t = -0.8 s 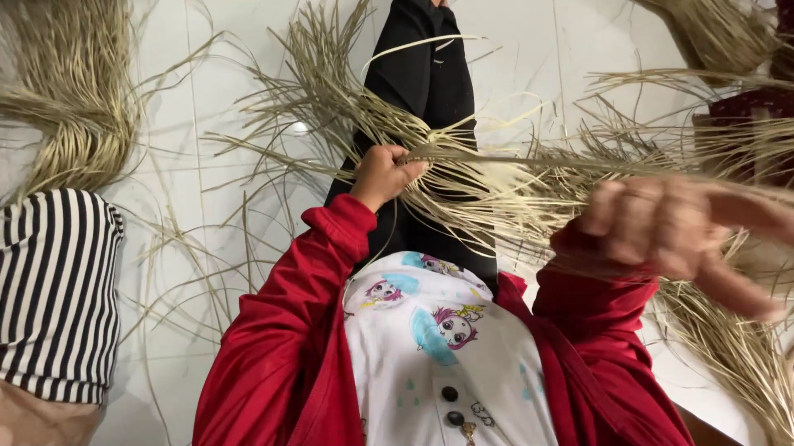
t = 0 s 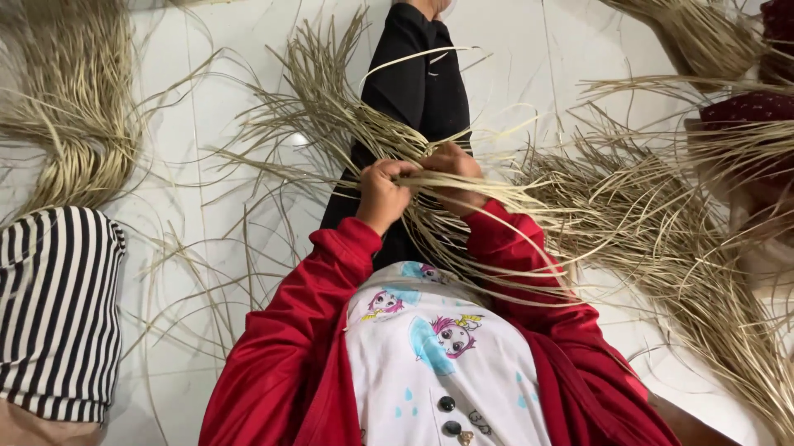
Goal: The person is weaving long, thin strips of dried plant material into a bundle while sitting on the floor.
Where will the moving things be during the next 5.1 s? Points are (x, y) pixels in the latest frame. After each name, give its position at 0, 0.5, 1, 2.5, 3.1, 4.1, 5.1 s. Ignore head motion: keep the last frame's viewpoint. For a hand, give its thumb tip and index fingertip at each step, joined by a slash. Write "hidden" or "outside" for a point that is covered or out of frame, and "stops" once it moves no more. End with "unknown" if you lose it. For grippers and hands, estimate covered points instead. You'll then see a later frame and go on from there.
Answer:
left hand: (417, 180)/(419, 173) (410, 174)/(409, 177) (442, 168)/(415, 163) (418, 192)/(402, 200) (415, 188)/(408, 192) (388, 188)/(389, 182) (391, 181)/(392, 181)
right hand: (423, 177)/(418, 167) (435, 175)/(434, 169) (369, 286)/(349, 279) (423, 186)/(425, 186) (423, 179)/(427, 172) (407, 180)/(413, 184) (397, 203)/(398, 207)

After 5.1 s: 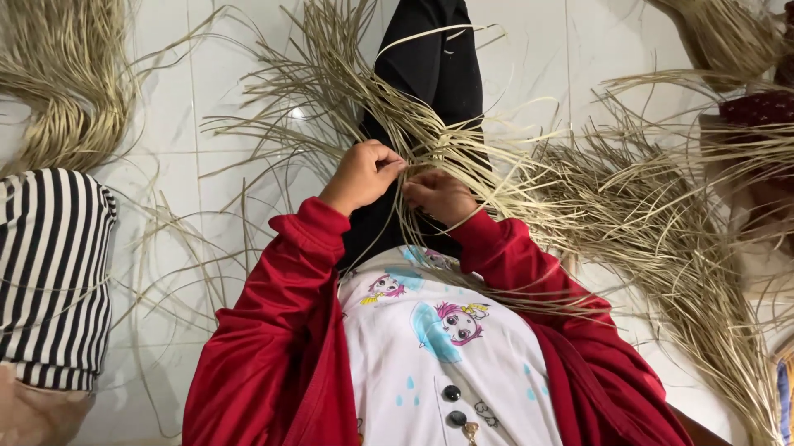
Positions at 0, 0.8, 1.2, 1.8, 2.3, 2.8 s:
right hand: (403, 190)/(403, 194) (413, 166)/(412, 163) (413, 159)/(419, 156) (421, 188)/(419, 196) (423, 158)/(418, 172) (429, 163)/(417, 158)

